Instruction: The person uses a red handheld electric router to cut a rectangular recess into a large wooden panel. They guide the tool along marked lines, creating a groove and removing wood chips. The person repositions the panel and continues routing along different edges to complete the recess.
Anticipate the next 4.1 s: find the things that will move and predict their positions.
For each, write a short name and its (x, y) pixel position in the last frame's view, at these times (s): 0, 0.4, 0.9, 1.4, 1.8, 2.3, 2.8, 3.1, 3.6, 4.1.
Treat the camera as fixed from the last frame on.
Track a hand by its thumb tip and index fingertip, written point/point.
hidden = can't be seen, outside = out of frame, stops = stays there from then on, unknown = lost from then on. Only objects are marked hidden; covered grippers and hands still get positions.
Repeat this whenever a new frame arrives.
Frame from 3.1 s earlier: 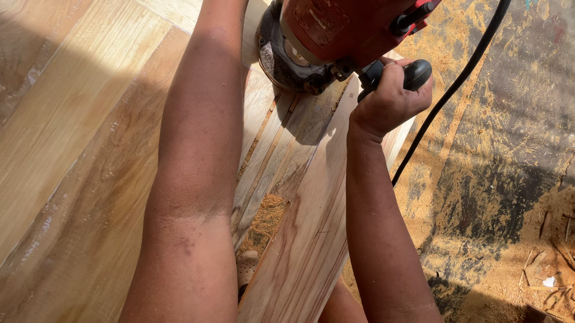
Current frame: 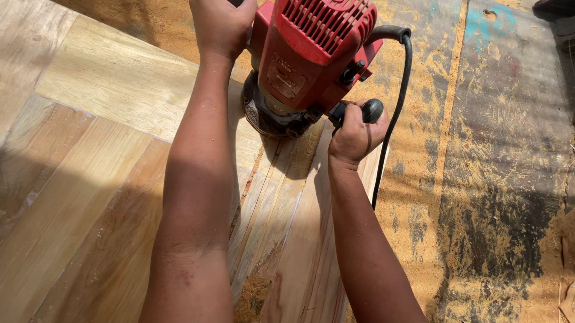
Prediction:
red electric router: (307, 61) (304, 54) (300, 64) (288, 92) (289, 94) (276, 132) (261, 174) (254, 199) (240, 236) (230, 252)
left hand: outside/(240, 5) outside/(239, 5) (242, 4)/(235, 21) (230, 30)/(221, 48) (229, 34)/(219, 52) (212, 72)/(198, 88) (191, 116)/(176, 132) (180, 141)/(171, 157) (165, 177)/(157, 196) (163, 186)/(154, 199)
right hand: (355, 105)/(354, 109) (353, 100)/(354, 102) (350, 109)/(352, 112) (341, 139)/(341, 142) (340, 142)/(339, 145) (328, 183)/(325, 184) (314, 228)/(309, 229) (306, 250)/(301, 253) (296, 285)/(290, 290) (289, 309)/(283, 310)

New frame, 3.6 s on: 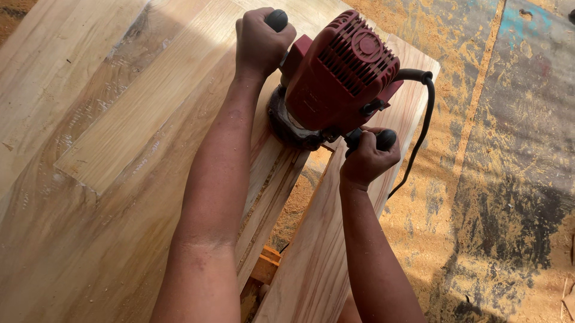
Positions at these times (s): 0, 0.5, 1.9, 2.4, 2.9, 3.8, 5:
red electric router: (335, 81) (323, 98) (288, 171) (272, 203) (259, 230) (231, 281) outside
left hand: (286, 22)/(276, 39) (276, 38)/(267, 49) unknown
right hand: (370, 133)/(366, 134) (363, 149)/(359, 148) (331, 221)/(325, 223) (314, 257)/(308, 259) (301, 284)/(295, 287) outside outside

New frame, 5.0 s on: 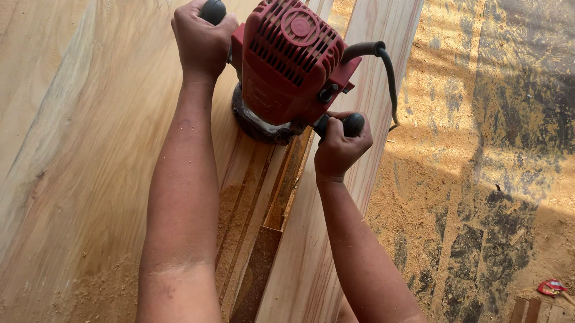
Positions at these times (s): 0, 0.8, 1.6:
red electric router: (284, 70) (277, 111) (257, 159)
left hand: (227, 14)/(218, 29) (215, 60)/(207, 71) (194, 103)/(188, 116)
right hand: (336, 119)/(333, 121) (327, 162)/(321, 163) (310, 207)/(305, 208)

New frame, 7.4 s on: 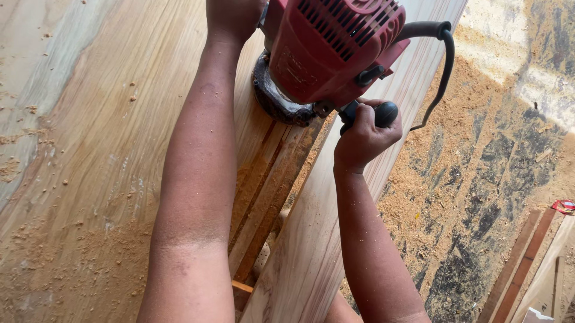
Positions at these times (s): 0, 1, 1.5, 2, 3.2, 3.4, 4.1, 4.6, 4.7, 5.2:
red electric router: (323, 49) (301, 104) (287, 131) (279, 138) (268, 171) (270, 171) (273, 175) (270, 163) (280, 168) (273, 160)
right hand: (368, 106)/(364, 106) (345, 156)/(340, 156) (333, 181)/(328, 182) (321, 202)/(316, 204) (355, 242)/(331, 198) (392, 299)/(373, 269) (216, 103)/(171, 77) (201, 117)/(192, 128) (199, 103)/(195, 125) (157, 61)/(167, 93)

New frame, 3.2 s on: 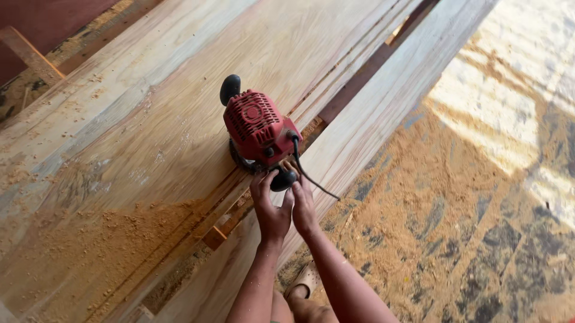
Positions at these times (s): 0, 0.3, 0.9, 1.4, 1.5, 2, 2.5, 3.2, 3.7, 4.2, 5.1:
red electric router: (258, 130) (259, 131) (260, 133) (262, 132) (265, 131) (263, 128) (258, 136) (233, 158) (212, 178) (197, 190) (181, 204)
left hand: (290, 191)/(276, 172) (295, 185)/(280, 174) (307, 194)/(283, 193) (297, 171)/(278, 203) (291, 171)/(269, 193) (288, 182)/(279, 177) (281, 190)/(272, 185) (256, 220)/(248, 210) (237, 242)/(230, 230) (224, 256)/(217, 242) (211, 275)/(204, 258)
right hand: (295, 183)/(292, 162) (309, 228)/(308, 219) (241, 84)/(225, 71) (233, 94)/(227, 100) (234, 85)/(228, 98) (222, 67)/(220, 85) (247, 104)/(251, 116) (223, 135)/(227, 145) (201, 163)/(205, 170) (182, 170)/(185, 180) (147, 124)/(126, 141)

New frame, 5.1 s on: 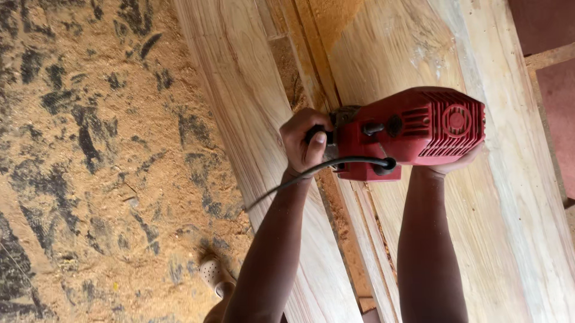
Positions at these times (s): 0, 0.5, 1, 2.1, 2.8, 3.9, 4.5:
red electric router: (400, 133) (391, 101) (379, 63) outside outside outside outside
left hand: (320, 132)/(327, 126) (309, 94)/(316, 94) (295, 50)/(303, 58) outside outside outside outside
right hand: (482, 135)/(472, 105) (468, 108)/(459, 88) (450, 78)/(438, 83) (431, 1)/(409, 0) outside outside outside

